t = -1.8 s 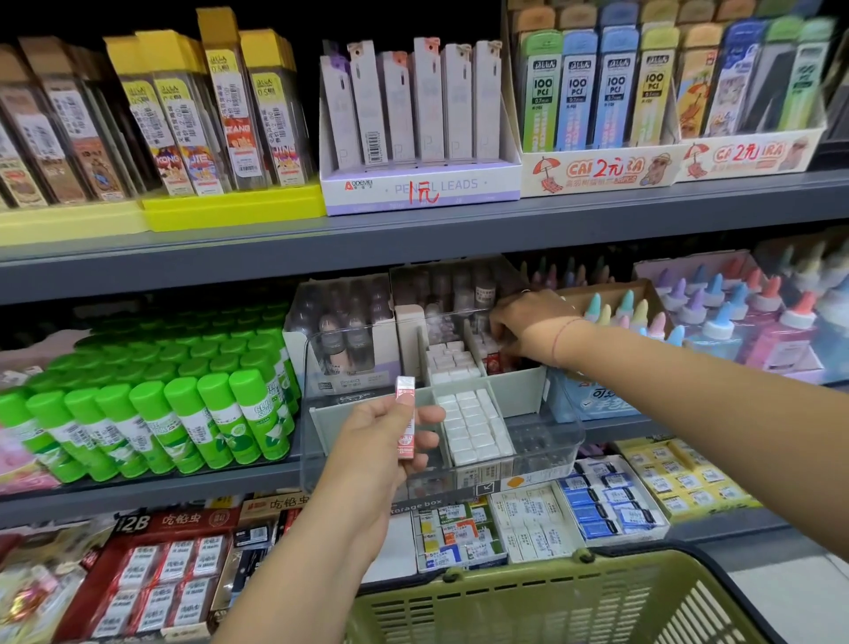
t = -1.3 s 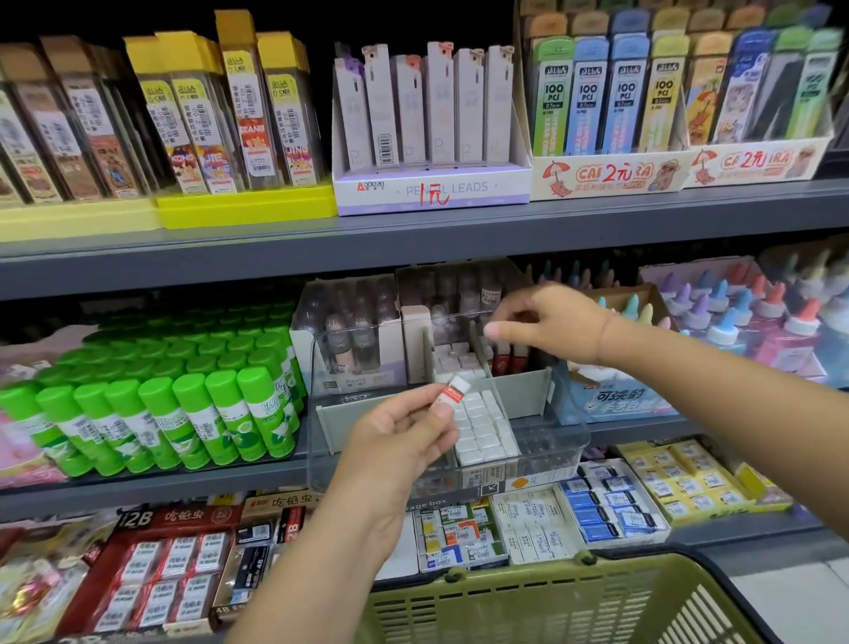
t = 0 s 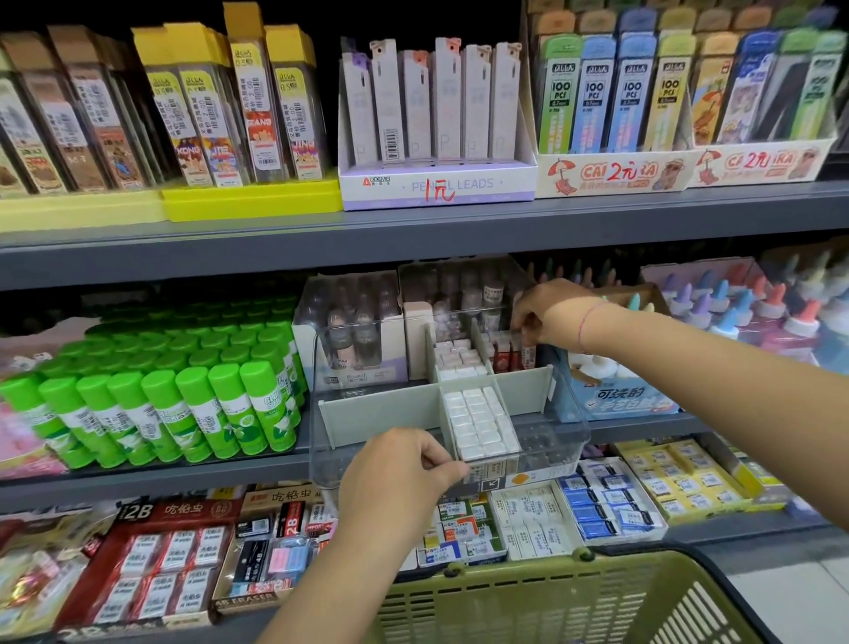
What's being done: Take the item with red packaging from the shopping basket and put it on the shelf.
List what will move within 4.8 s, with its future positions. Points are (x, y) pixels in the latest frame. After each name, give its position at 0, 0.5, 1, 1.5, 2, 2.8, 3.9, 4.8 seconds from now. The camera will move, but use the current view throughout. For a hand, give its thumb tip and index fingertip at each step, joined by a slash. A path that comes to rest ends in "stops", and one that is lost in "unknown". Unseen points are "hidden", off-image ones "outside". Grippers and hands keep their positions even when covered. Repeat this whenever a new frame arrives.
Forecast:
red and white eraser: (528, 348) (529, 353) (527, 350) (528, 357) (529, 368) hidden hidden hidden
left hand: (473, 457)/(453, 476) (471, 456)/(457, 474) (471, 456)/(457, 473) (468, 457)/(457, 475) (449, 462)/(437, 450) outside/(338, 585) outside/(352, 580) (501, 459)/(518, 454)
right hand: (524, 332)/(511, 325) (536, 336)/(521, 331) (531, 330)/(503, 335) (529, 333)/(514, 323) (516, 405)/(517, 410) outside outside (494, 466)/(475, 465)

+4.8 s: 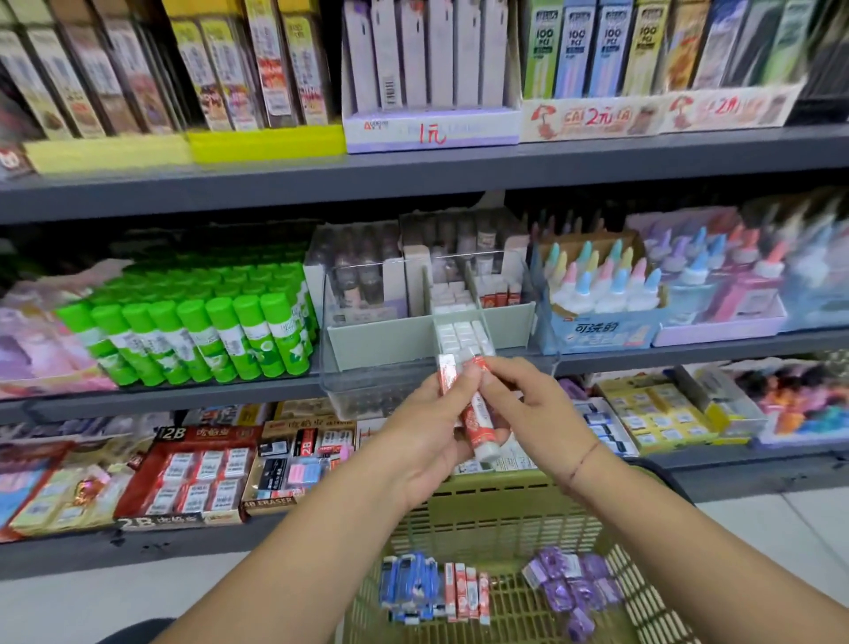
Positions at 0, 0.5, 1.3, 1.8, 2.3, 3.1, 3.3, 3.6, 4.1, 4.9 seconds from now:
red and white eraser: (480, 418) (512, 274) (494, 297) hidden hidden hidden hidden hidden hidden hidden
red and white eraser: hidden (433, 369) (430, 359) (434, 345) (481, 284) (494, 298) hidden hidden hidden hidden
red and white eraser: hidden hidden (411, 331) (402, 337) (404, 346) (418, 345) (430, 339) (440, 336) (515, 277) (508, 294)
red and white eraser: hidden (405, 332) (395, 331) (378, 332) (373, 333) (397, 339) (411, 336) (420, 336) (411, 336) (430, 326)
left hand: (480, 366)/(496, 366) (439, 322)/(448, 327) (437, 325)/(444, 335) (431, 317)/(442, 322) (401, 314)/(419, 328) (426, 326)/(434, 336) (436, 328)/(446, 333) (443, 328)/(453, 329) (417, 315)/(442, 328) (442, 320)/(456, 325)
right hand: (474, 372)/(458, 368) (517, 260)/(514, 244) (482, 294)/(484, 286) (429, 341)/(451, 336) (503, 289)/(501, 276) (490, 291)/(489, 282) (495, 285)/(487, 282) (433, 294)/(445, 310) (521, 267)/(519, 255) (502, 287)/(498, 280)

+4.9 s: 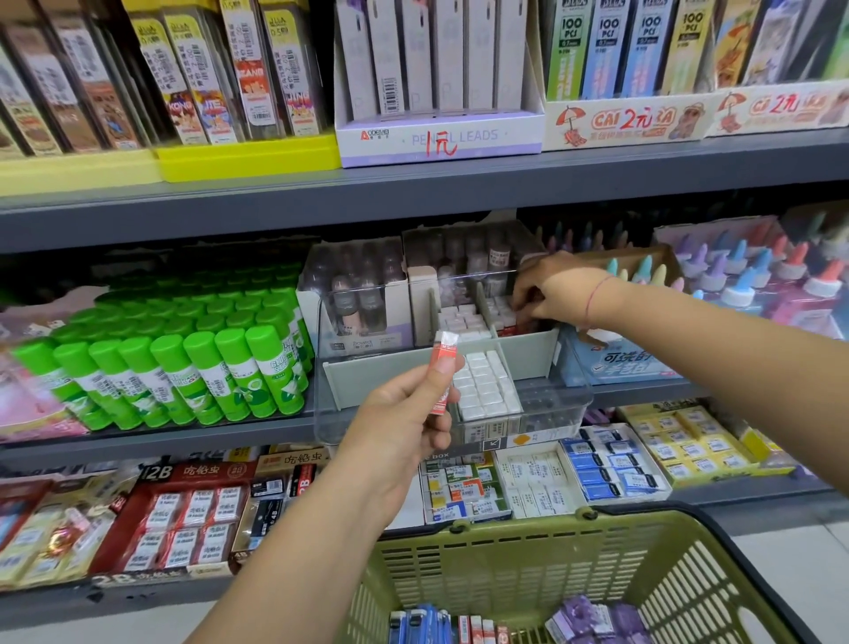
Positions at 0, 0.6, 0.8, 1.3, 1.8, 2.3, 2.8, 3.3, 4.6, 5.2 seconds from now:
red and white eraser: (442, 368) (523, 294) (549, 300) (535, 317) hidden hidden hidden hidden hidden hidden
red and white eraser: hidden hidden hidden hidden hidden hidden hidden hidden (526, 489) (516, 306)
red and white eraser: hidden hidden hidden hidden hidden hidden hidden hidden (497, 499) (427, 396)
red and white eraser: hidden hidden hidden hidden hidden hidden hidden hidden (477, 472) (404, 378)
red and white eraser: hidden hidden hidden hidden hidden hidden hidden hidden (459, 473) (385, 382)
left hand: (456, 363)/(472, 365) (465, 407)/(449, 388) (468, 420)/(449, 440) (467, 421)/(448, 441) (448, 408)/(439, 407) (379, 588)/(341, 536) (382, 599)/(338, 539) (383, 598)/(338, 541) (519, 487)/(526, 482) (439, 382)/(446, 392)
right hand: (519, 311)/(514, 303) (527, 269)/(527, 265) (542, 284)/(546, 268) (524, 319)/(525, 304) (510, 321)/(522, 315) (483, 641)/outside (452, 641)/outside outside (513, 516)/(485, 486) (523, 297)/(530, 282)

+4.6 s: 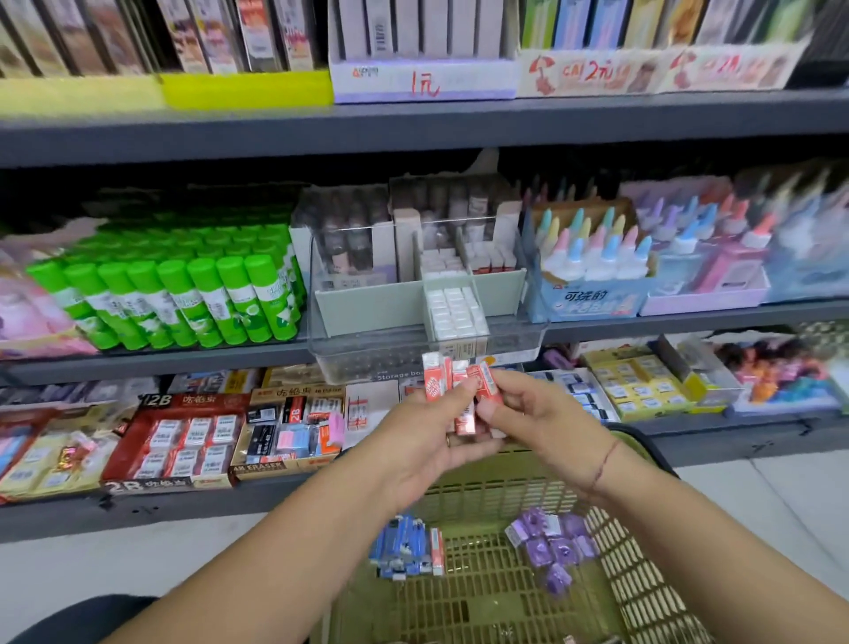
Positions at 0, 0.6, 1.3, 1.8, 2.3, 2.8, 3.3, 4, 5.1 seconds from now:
red and white eraser: (487, 389) (490, 247) (482, 263) hidden hidden hidden hidden hidden hidden
red and white eraser: (463, 398) (408, 316) (411, 314) (418, 313) (435, 317) (495, 260) (489, 264) hidden hidden
red and white eraser: (447, 377) (388, 301) (393, 300) (399, 300) (419, 299) (404, 297) (403, 299) (435, 284) (510, 253)
red and white eraser: (432, 378) (371, 303) (375, 301) (382, 301) (398, 301) (385, 299) (385, 303) (396, 300) (396, 296)
left hand: (481, 385)/(488, 388) (418, 302)/(424, 315) (422, 303)/(427, 314) (428, 300)/(434, 316) (443, 302)/(448, 307) (428, 299)/(438, 314) (427, 302)/(437, 317) (434, 298)/(444, 301) (416, 281)/(430, 302)
right hand: (474, 408)/(453, 387) (496, 238)/(503, 225) (474, 269)/(481, 262) (470, 257)/(472, 259) (430, 287)/(425, 284) (497, 256)/(490, 243) (481, 267)/(485, 261) (434, 271)/(442, 279) (512, 237)/(494, 236)

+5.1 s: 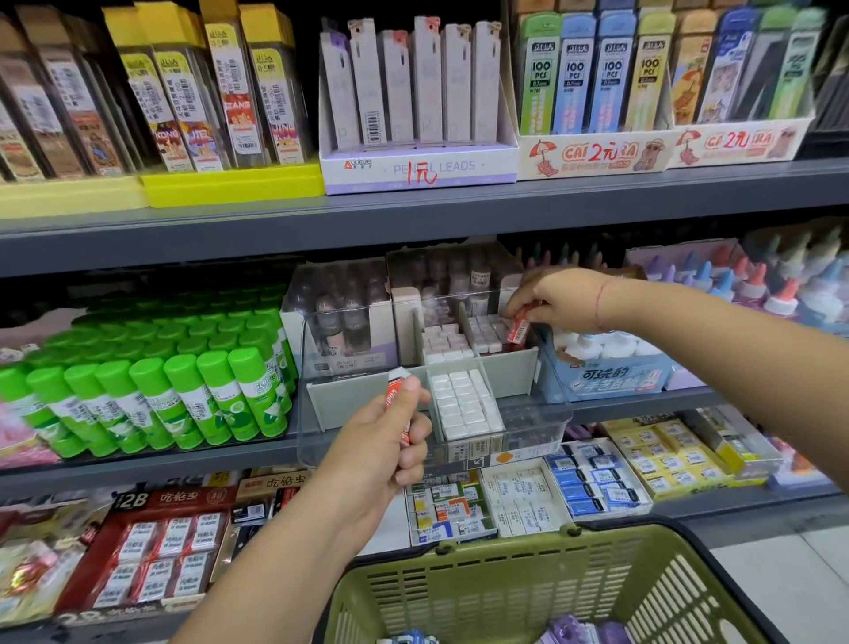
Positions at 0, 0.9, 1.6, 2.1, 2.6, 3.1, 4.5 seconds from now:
red and white eraser: (397, 396) (400, 397) (451, 377) (526, 324) (522, 339) (522, 339) hidden
left hand: (419, 381)/(435, 399) (420, 382)/(435, 400) (450, 388)/(466, 399) (451, 439)/(450, 417) (447, 439)/(446, 452) (447, 438)/(447, 453) (346, 608)/(328, 617)
right hand: (520, 313)/(499, 311) (504, 343)/(505, 336) (456, 366)/(444, 360) (520, 310)/(521, 300) (514, 343)/(519, 323) (508, 343)/(522, 336) outside

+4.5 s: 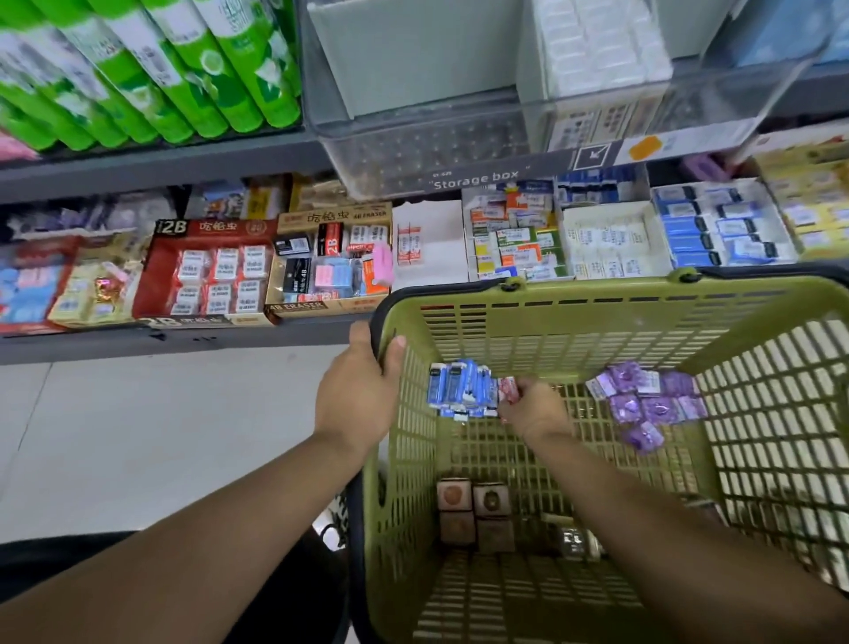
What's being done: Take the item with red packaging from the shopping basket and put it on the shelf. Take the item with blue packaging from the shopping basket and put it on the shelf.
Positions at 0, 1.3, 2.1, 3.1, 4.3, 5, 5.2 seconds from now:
red and white eraser: (509, 390) (614, 157) outside hidden hidden hidden hidden
red and white eraser: hidden (549, 180) outside outside hidden hidden hidden
left hand: (398, 333)/(381, 340) (591, 140)/(617, 149) outside outside (524, 105)/(519, 108) (399, 343)/(367, 323) (399, 342)/(380, 344)
right hand: (501, 404)/(503, 397) (607, 225)/(580, 224) outside outside outside (444, 360)/(492, 374) (436, 367)/(481, 386)

